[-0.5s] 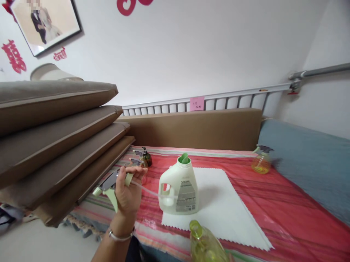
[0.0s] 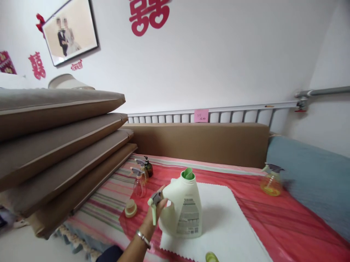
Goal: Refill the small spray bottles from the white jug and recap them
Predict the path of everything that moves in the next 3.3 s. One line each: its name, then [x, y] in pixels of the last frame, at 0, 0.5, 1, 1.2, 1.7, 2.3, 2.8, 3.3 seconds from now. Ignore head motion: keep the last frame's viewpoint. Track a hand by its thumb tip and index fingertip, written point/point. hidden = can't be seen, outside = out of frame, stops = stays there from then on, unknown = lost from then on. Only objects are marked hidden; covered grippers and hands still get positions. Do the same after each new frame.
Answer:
white detergent jug: [183, 207] [189, 208] [204, 209] [204, 210] [206, 210] [206, 209] [197, 209] [184, 207]
smooth yellow spray bottle: hidden hidden [274, 203] [275, 204] [273, 195] [257, 180] [228, 172] [215, 169]
grey and green spray head with tube: [156, 202] [168, 204] [184, 203] [184, 203] [186, 202] [185, 203] [179, 203] [166, 199]
left hand: [166, 199]/[166, 191] [177, 205]/[174, 189] [185, 199]/[189, 187] [184, 198]/[190, 187] [185, 199]/[191, 187] [185, 199]/[191, 187] [180, 200]/[184, 188] [171, 202]/[172, 190]

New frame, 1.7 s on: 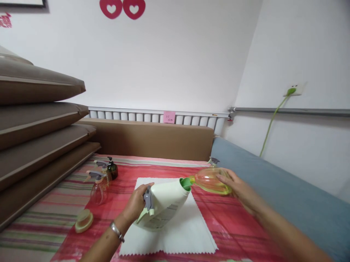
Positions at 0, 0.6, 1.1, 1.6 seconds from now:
white detergent jug: [165, 204] [165, 203] [158, 204] [147, 205]
smooth yellow spray bottle: [211, 181] [202, 171] [183, 167] [175, 165]
grey and green spray head with tube: [148, 200] [148, 201] [142, 203] [129, 201]
left hand: [147, 197]/[154, 185] [148, 197]/[154, 185] [143, 199]/[148, 187] [133, 203]/[136, 191]
right hand: [216, 172]/[215, 168] [202, 171]/[203, 155] [183, 176]/[176, 154] [174, 164]/[177, 152]

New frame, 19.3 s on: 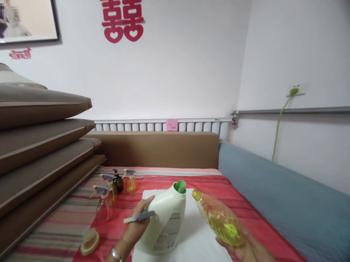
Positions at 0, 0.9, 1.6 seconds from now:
white detergent jug: [165, 221] [173, 218] [172, 220]
ribbed yellow spray bottle: [219, 218] [222, 189] [210, 177]
grey and green trigger spray head: [141, 217] [149, 215] [148, 216]
left hand: [147, 213]/[153, 198] [154, 212]/[163, 197] [154, 213]/[162, 198]
right hand: [239, 213]/[225, 208] [228, 180]/[226, 179] [212, 174]/[212, 163]

